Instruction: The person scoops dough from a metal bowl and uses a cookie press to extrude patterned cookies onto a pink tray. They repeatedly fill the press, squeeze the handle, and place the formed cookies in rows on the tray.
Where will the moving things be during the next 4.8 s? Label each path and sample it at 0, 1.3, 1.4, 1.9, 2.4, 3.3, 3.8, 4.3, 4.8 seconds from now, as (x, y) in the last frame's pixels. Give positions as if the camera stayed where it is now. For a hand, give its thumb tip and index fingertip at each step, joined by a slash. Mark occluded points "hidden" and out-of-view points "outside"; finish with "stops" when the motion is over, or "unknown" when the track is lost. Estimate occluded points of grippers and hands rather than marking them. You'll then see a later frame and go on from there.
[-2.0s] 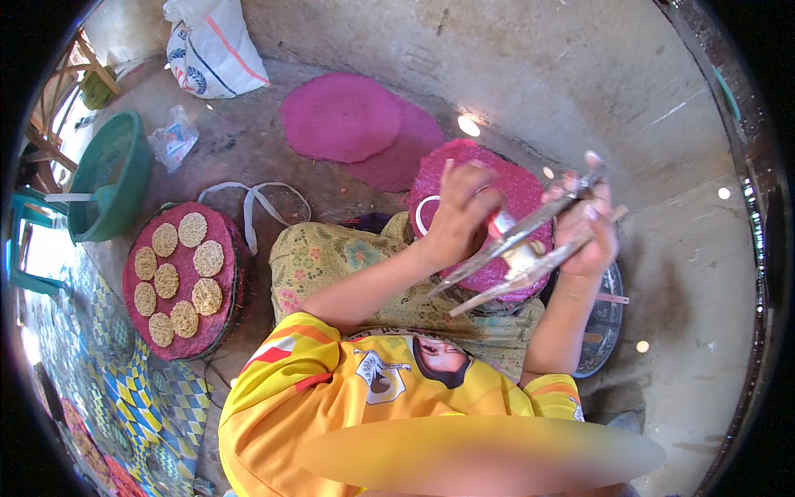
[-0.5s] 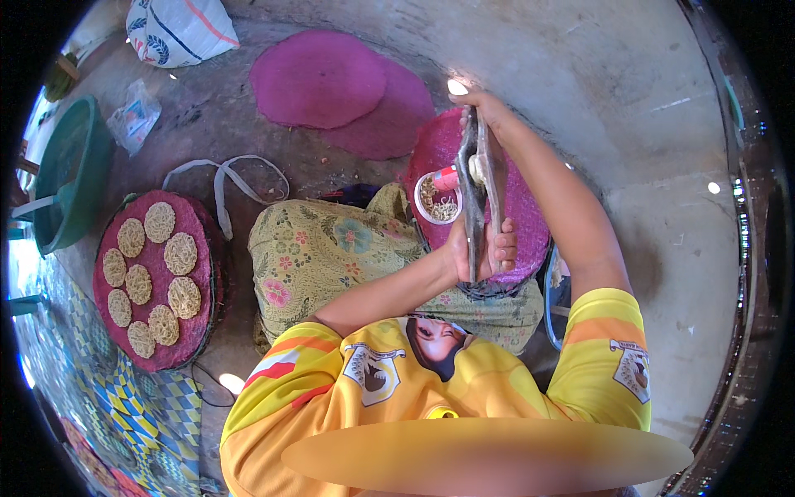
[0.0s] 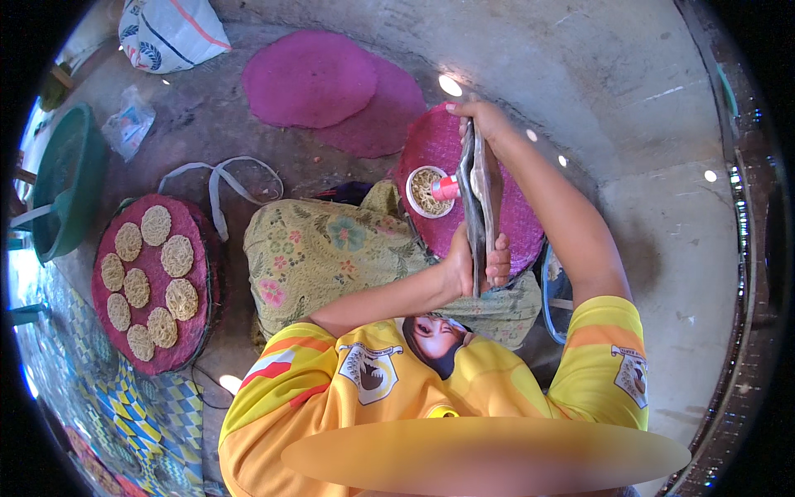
metal press body with red can barrel: (465, 186) (265, 159) (268, 159) (278, 158) (435, 199) (576, 318) stops
wooden press plunger with white piston: (488, 186) (265, 132) (269, 129) (283, 127) (470, 183) (572, 335) stops
white plastic ring mold: (430, 191) (432, 191) (430, 191) (473, 225) (459, 180) stops
round tray with pink mesh liner: (470, 199) (470, 199) (470, 199) (470, 199) (470, 199) (464, 174) (488, 180) (484, 176) (493, 182)
left hand: (481, 216)/(496, 243) (297, 160)/(292, 174) (303, 160)/(298, 173) (313, 160)/(309, 175) (431, 229)/(425, 274) (392, 173)/(383, 148) (447, 249)/(459, 238) (445, 244)/(456, 234) (445, 248)/(457, 241)
right hand: (448, 107)/(460, 116) (419, 229)/(436, 185) (418, 223)/(454, 167) (459, 246)/(508, 199) (525, 232)/(521, 199) (631, 348)/(620, 323) (623, 351)/(618, 325) stops

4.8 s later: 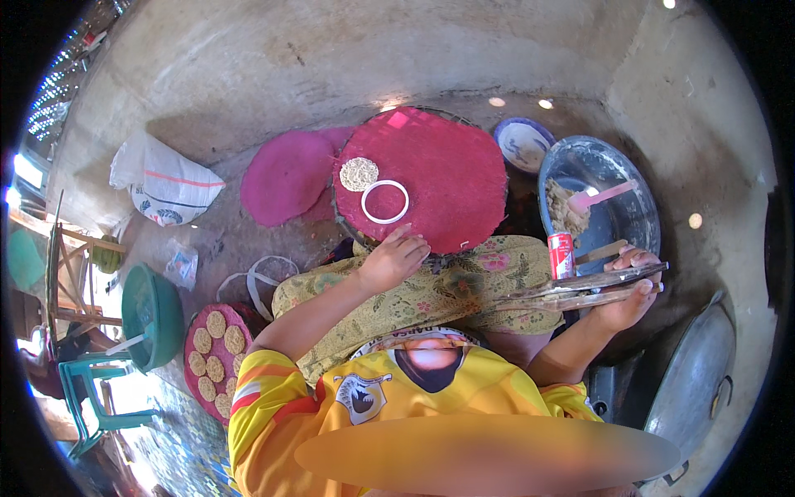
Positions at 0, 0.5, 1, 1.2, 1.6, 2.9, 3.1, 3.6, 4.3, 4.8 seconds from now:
metal press body with red can barrel: (569, 280) (564, 279) (539, 280) (486, 263) (386, 229) (392, 203) (362, 175) (350, 191) (204, 246) (211, 237)
wooden press plunger with white piston: (574, 299) (571, 300) (550, 299) (501, 280) (401, 205) (485, 191) (463, 210) (424, 286) (288, 283) (296, 273)
flat wooden dough stick: (602, 252) (602, 252) (602, 252) (602, 252) (602, 252) (602, 252) (602, 252) (603, 249) (632, 221) (606, 216)
left hand: (419, 261)/(426, 250) (413, 249)/(413, 231) (355, 219)/(336, 211) (434, 255)/(423, 219) (408, 221)/(394, 205) (389, 211)/(381, 198) (398, 167)/(395, 141) (354, 220)/(394, 178) (238, 247)/(228, 209) (241, 239)/(229, 209)
right hand: (648, 289)/(635, 258) (638, 283)/(630, 252) (612, 268)/(605, 243) (514, 205)/(515, 200) (424, 221)/(432, 183) (490, 215)/(473, 231) (496, 219)/(463, 255) (566, 233)/(573, 230) (622, 221)/(622, 223) (595, 225)/(596, 228)

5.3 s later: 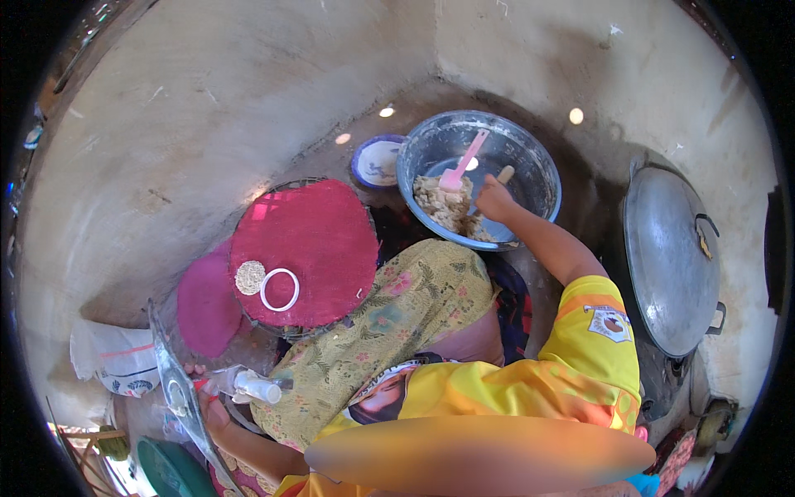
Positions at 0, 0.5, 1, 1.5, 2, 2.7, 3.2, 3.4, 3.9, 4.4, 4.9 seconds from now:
metal press body with red can barrel: (181, 398) (226, 329) (246, 278) (240, 256) (246, 230) (237, 206) (202, 218) (159, 269) (169, 345) (234, 317) (278, 304)
wooden press plunger with white piston: (251, 385) (272, 372) (275, 356) (262, 328) (266, 305) (262, 284) (256, 299) (236, 320) (247, 379) (340, 310) (312, 318)
flat wooden dough stick: (493, 190) (486, 171) (284, 262) (274, 222) (307, 193) (308, 211) (365, 207) (509, 197) (470, 212) (498, 235) (498, 235)
left hand: (195, 379)/(176, 360) (221, 323)/(227, 310) (250, 269)/(243, 247) (236, 243)/(248, 233) (224, 223)/(235, 204) (238, 199)/(246, 193) (232, 223)/(225, 204) (178, 263)/(183, 240) (180, 369)/(198, 332) (248, 310)/(234, 295) (300, 330)/(279, 308)
right hand: (486, 205)/(487, 208) (507, 182)/(497, 170) (334, 229)/(326, 215) (304, 199)/(304, 195) (324, 191)/(314, 184) (324, 208)/(322, 195) (382, 208)/(374, 197) (509, 198)/(504, 194) (456, 210)/(461, 208) (318, 267)/(292, 278) (291, 292)/(279, 237)

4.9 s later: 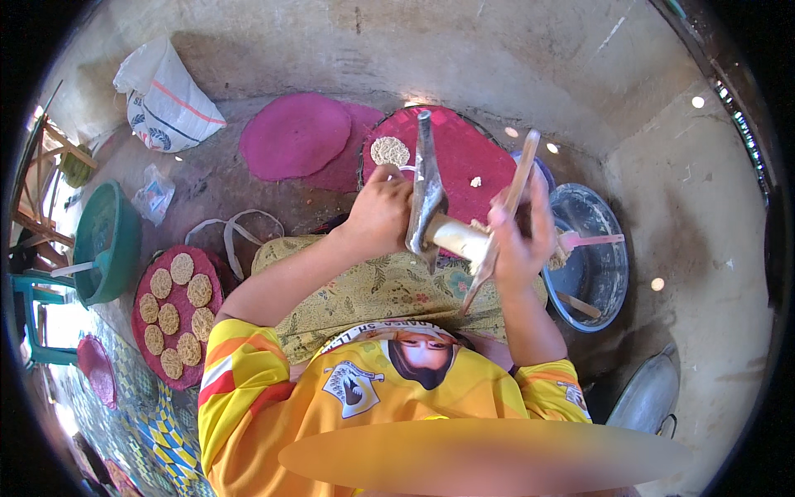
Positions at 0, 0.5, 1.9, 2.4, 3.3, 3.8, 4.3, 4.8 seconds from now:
metal press body with red can barrel: (425, 199) (472, 222) (424, 171) (445, 184) (395, 175) (244, 203) (253, 200) (247, 198)
wooden press plunger with white piston: (487, 242) (491, 267) (450, 161) (469, 175) (402, 135) (238, 177) (252, 176) (246, 173)
left hand: (418, 234)/(424, 202) (448, 236)/(457, 207) (436, 184)/(466, 193) (463, 202)/(484, 217) (417, 178)/(418, 191) (261, 199)/(268, 205) (272, 200)/(281, 206) (267, 198)/(271, 205)
right hand: (494, 210)/(529, 170) (509, 223)/(488, 150) (401, 92)/(413, 110) (419, 105)/(429, 114) (444, 141)/(421, 156) (416, 222)/(421, 189) (415, 207)/(434, 162) (409, 217)/(441, 159)

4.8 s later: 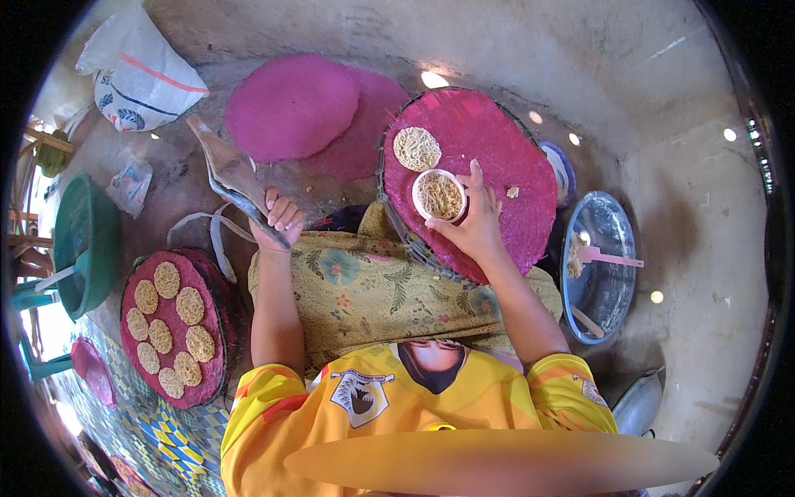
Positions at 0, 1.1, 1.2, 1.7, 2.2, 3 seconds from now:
metal press body with red can barrel: (236, 199) (360, 198) (453, 221) (598, 293) (599, 314) (576, 315)
wooden press plunger with white piston: (232, 168) (392, 186) (481, 239) (602, 308) (594, 334) (584, 333)
white plastic ring mold: (440, 198) (476, 245) stops
round tray with pink mesh liner: (468, 183) (468, 183) (468, 183) (468, 183) (471, 186) (486, 197)
left hand: (261, 198)/(266, 207) (363, 224)/(388, 253) (437, 251)/(460, 277) (428, 277)/(444, 272) (417, 242)/(391, 216) (501, 287)/(531, 266)
right hand: (433, 225)/(477, 162) (508, 227)/(506, 184) (579, 229)/(530, 163) (642, 291)/(645, 278) (638, 321)/(655, 314) (611, 304)/(636, 282)

